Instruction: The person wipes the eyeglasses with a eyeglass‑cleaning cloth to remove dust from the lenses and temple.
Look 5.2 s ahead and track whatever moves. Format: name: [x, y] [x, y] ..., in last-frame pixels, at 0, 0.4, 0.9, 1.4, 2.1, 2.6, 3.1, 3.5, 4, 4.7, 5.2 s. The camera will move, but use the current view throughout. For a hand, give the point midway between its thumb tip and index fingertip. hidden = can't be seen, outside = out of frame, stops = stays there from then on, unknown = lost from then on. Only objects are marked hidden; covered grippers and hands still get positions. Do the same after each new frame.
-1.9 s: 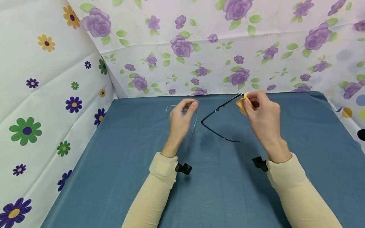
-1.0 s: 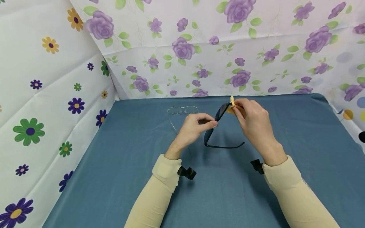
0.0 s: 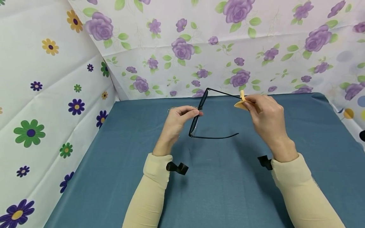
black sunglasses: [200, 110] [196, 109] [189, 105] [188, 102] [194, 106] [196, 108] [187, 104] [183, 102] [184, 102] [189, 103] [196, 106]
yellow cleaning cloth: [241, 102] [245, 99] [247, 98] [243, 102] [209, 123] [202, 129] [213, 121] [221, 116] [227, 114] [238, 105] [234, 105]
left hand: [197, 112] [194, 111] [187, 107] [187, 105] [193, 107] [196, 108] [187, 105] [182, 103] [182, 102] [187, 104] [194, 108]
right hand: [241, 102] [244, 100] [248, 97] [242, 101] [208, 125] [200, 132] [211, 123] [220, 117] [226, 115] [238, 101] [233, 102]

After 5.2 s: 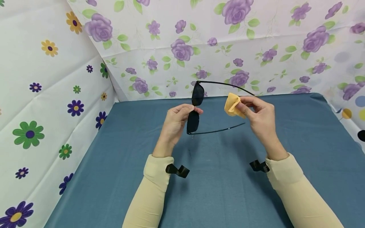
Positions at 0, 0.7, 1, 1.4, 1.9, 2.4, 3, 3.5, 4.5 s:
black sunglasses: [196, 107] [208, 115] [211, 118] stops
yellow cleaning cloth: [233, 105] [222, 107] [220, 108] [222, 108] [221, 108] [215, 114] [226, 105] [219, 110] [225, 107]
left hand: [193, 109] [206, 115] [210, 118] [210, 121] [210, 121] [206, 119] [207, 121] [211, 121] [208, 120]
right hand: [233, 103] [221, 110] [216, 114] [217, 112] [216, 112] [212, 117] [221, 109] [215, 114] [222, 110]

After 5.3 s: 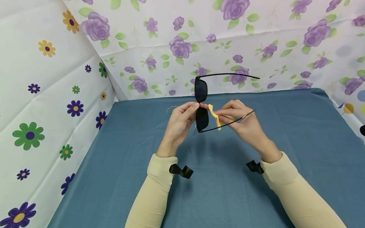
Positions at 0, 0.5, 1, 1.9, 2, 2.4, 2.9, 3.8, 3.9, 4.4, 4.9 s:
yellow cleaning cloth: [215, 117] [209, 119] [209, 119] [210, 120] [210, 119] [208, 123] [205, 123] [211, 124] [213, 123] [210, 119] [206, 125]
right hand: [214, 117] [207, 120] [207, 118] [208, 122] [208, 120] [206, 126] [204, 125] [209, 127] [210, 125] [207, 117] [204, 127]

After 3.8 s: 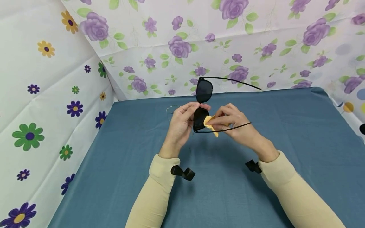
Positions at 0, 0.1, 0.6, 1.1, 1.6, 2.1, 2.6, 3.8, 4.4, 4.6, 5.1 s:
black sunglasses: [201, 104] [201, 104] [203, 105] [206, 107] [204, 106] [204, 107] [203, 106] [199, 97] [205, 95] [208, 94] [215, 98]
yellow cleaning cloth: [210, 124] [212, 122] [209, 119] [205, 124] [205, 129] [214, 121] [219, 116] [238, 111] [238, 113] [241, 112] [251, 110]
left hand: [198, 105] [199, 106] [201, 106] [203, 107] [201, 107] [202, 108] [200, 107] [197, 96] [203, 95] [206, 95] [213, 100]
right hand: [208, 126] [209, 124] [206, 117] [204, 126] [203, 131] [212, 122] [218, 115] [234, 107] [233, 109] [237, 108] [246, 105]

